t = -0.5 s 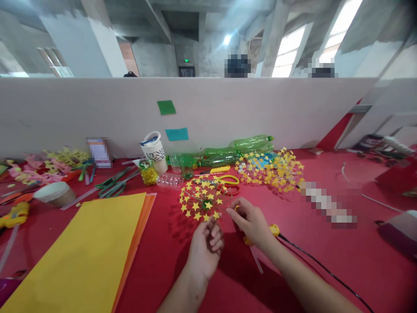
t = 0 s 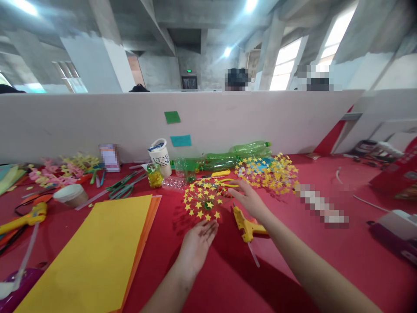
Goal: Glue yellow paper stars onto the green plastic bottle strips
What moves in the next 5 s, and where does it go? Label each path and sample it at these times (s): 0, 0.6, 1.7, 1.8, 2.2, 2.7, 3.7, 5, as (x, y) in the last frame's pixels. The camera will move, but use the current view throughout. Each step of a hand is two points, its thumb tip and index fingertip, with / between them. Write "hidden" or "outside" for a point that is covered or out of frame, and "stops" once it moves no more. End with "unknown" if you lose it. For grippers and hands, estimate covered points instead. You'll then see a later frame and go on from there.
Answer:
green plastic flower with yellow stars: (204, 199) (199, 192) stops
yellow paper sheet: (96, 250) (96, 250) (78, 262) (84, 255) (187, 283) (246, 264) (261, 300) (214, 284)
yellow hot glue gun: (247, 228) (247, 228) (254, 250) (257, 250) (273, 235) (280, 240) stops
left hand: (208, 230)/(205, 222) (201, 214)/(197, 206) (123, 239)/(124, 244) (120, 237)/(122, 238) outside unknown
right hand: (230, 190)/(228, 186) (223, 184)/(219, 186) (266, 238)/(249, 222) (267, 237)/(251, 221) (278, 226)/(267, 213) (276, 216)/(271, 210) (297, 259)/(303, 260) (244, 239)/(239, 218)

